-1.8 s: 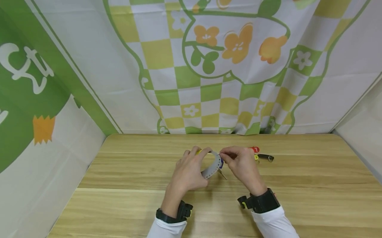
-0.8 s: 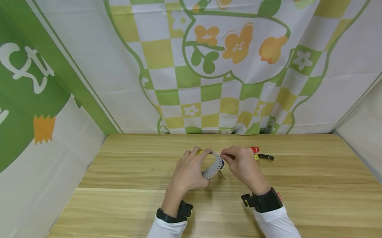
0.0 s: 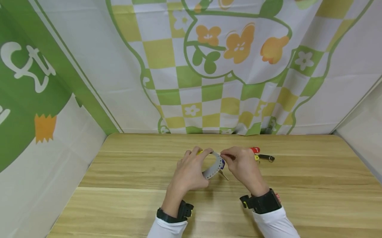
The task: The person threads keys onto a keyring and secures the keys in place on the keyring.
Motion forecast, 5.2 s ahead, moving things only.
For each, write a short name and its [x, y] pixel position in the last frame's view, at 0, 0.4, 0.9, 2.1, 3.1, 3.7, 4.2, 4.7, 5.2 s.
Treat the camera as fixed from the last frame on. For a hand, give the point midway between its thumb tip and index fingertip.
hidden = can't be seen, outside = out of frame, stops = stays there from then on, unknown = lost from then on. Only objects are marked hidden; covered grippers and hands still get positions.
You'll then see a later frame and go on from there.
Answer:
key with blue tag: [223, 167] [223, 167] [223, 167] [221, 168] [215, 164] [216, 162] [213, 153] stops
key with yellow tag: [257, 158] [257, 158] [257, 158] [257, 158] [257, 158] [257, 158] [243, 156] [241, 153] [221, 160]
left hand: [204, 163] [203, 162] [205, 163] [205, 162] [202, 160] [204, 159] [205, 156] stops
right hand: [215, 154] [216, 152] [215, 152] [215, 151] [240, 147] [250, 160] [251, 152] [242, 143] [224, 146]

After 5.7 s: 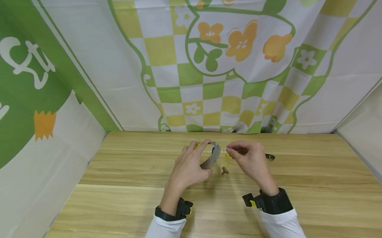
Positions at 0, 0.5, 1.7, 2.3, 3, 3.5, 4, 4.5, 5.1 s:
key with yellow tag: [227, 162] [226, 161] [221, 163] stops

